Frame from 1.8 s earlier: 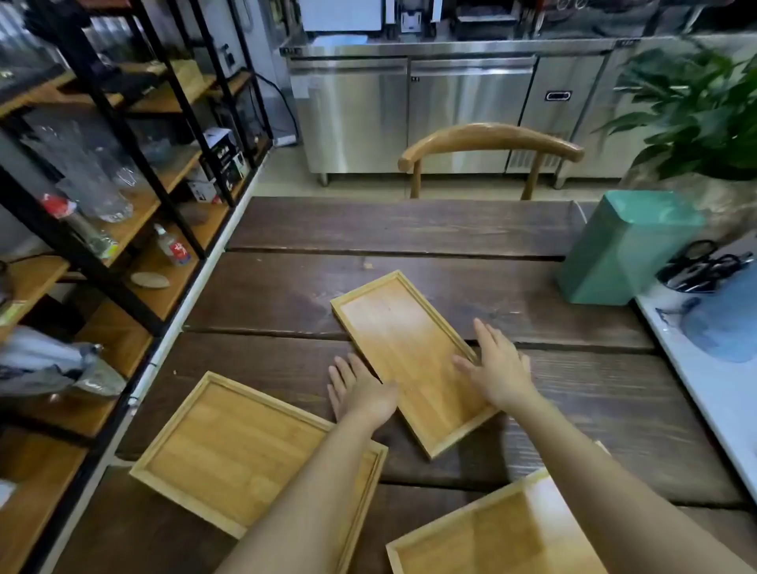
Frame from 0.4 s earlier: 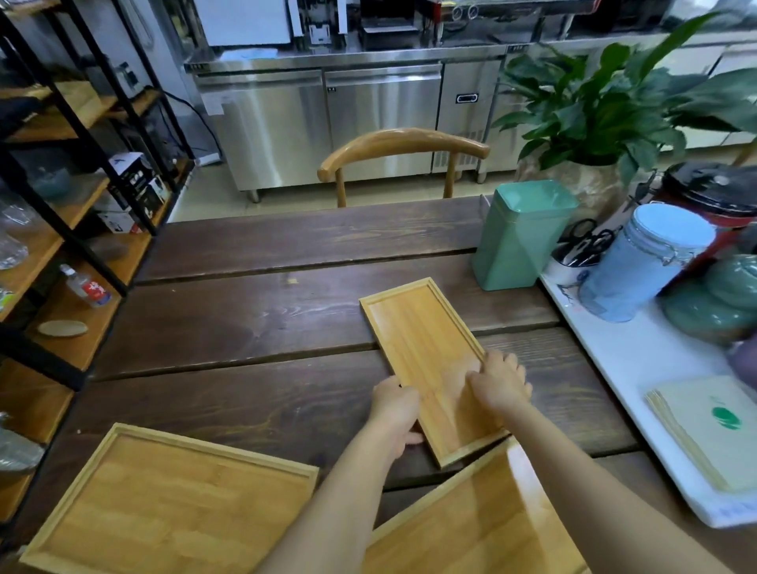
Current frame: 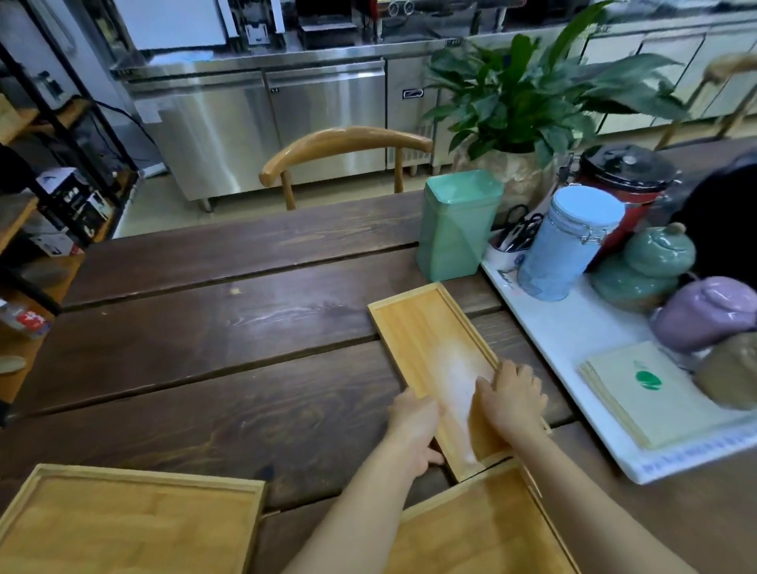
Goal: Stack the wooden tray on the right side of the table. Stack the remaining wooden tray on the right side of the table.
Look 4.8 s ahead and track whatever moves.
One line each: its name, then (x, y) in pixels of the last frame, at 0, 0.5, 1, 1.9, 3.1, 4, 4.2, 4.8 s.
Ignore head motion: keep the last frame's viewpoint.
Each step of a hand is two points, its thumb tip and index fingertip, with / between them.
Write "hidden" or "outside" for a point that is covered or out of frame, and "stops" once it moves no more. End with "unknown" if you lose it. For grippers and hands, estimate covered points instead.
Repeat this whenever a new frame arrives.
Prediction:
rectangular wooden tray: (452, 376) (504, 375) (512, 386) (512, 386) (512, 386) (512, 386) hidden hidden
rectangular wooden tray: (467, 538) (467, 538) outside (457, 565) (489, 364) (496, 367) (509, 358) (509, 358)
rectangular wooden tray: (130, 530) (130, 530) (130, 530) (130, 530) (130, 530) (130, 530) (130, 530) (146, 538)
left hand: (441, 408)/(433, 387) (486, 410)/(496, 407) (432, 523)/(415, 476) (386, 570)/outside (470, 403)/(456, 386) (429, 395)/(405, 382) (280, 433)/(245, 427) (149, 525)/(153, 545)
right hand: (485, 378)/(500, 369) (536, 397)/(550, 385) (553, 460)/(569, 455) (589, 513)/(610, 541) (565, 374)/(575, 390) (537, 360)/(539, 349) (439, 373)/(439, 362) (196, 528)/(229, 466)

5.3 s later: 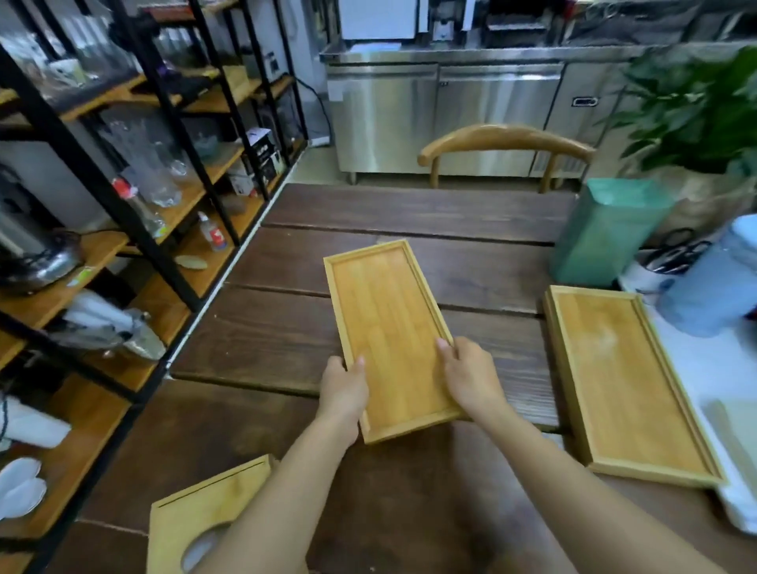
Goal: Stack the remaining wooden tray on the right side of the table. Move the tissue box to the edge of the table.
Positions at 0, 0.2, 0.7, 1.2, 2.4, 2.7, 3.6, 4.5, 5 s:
rectangular wooden tray: (390, 337) (504, 347) (627, 369) (627, 372) (622, 385) (621, 384) (624, 376) (627, 373) (608, 365)
left hand: (359, 354)/(358, 357) (482, 357)/(475, 358) (600, 390)/(566, 351) (594, 396)/(579, 350) (591, 311)/(557, 293) (595, 311)/(558, 296) (636, 381)/(592, 335) (615, 468)/(611, 455) (524, 412)/(510, 375)
right hand: (442, 335)/(442, 359) (568, 352)/(564, 376) (708, 396)/(694, 420) (685, 388)/(681, 410) (644, 325)/(635, 311) (644, 323)/(638, 310) (671, 391)/(675, 351) (690, 483)/(704, 465) (609, 419)/(617, 375)

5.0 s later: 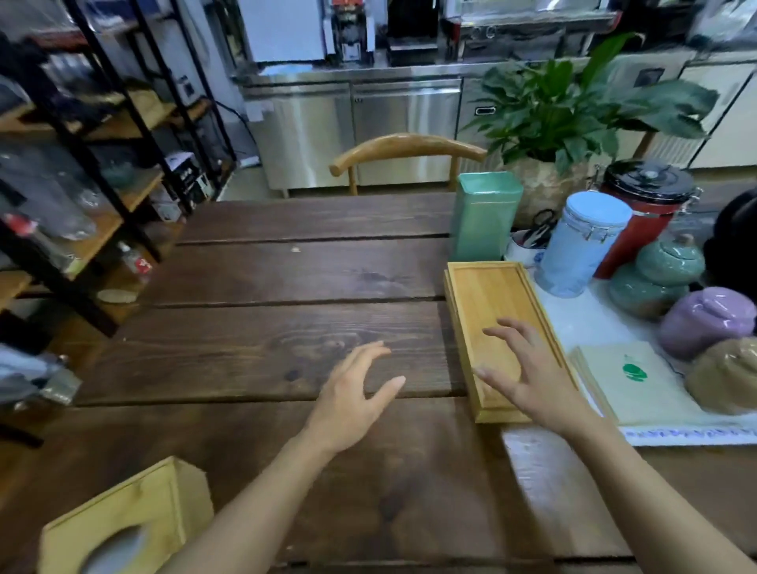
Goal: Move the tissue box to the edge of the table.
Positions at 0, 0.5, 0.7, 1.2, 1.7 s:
wooden tissue box: (124, 530) (124, 530) (130, 555) outside outside
left hand: (402, 375)/(394, 347) (65, 491)/(40, 477) (46, 563)/(11, 552) outside outside
right hand: (471, 369)/(479, 333) (190, 466)/(226, 401) (126, 521)/(184, 443) outside/(103, 539) outside

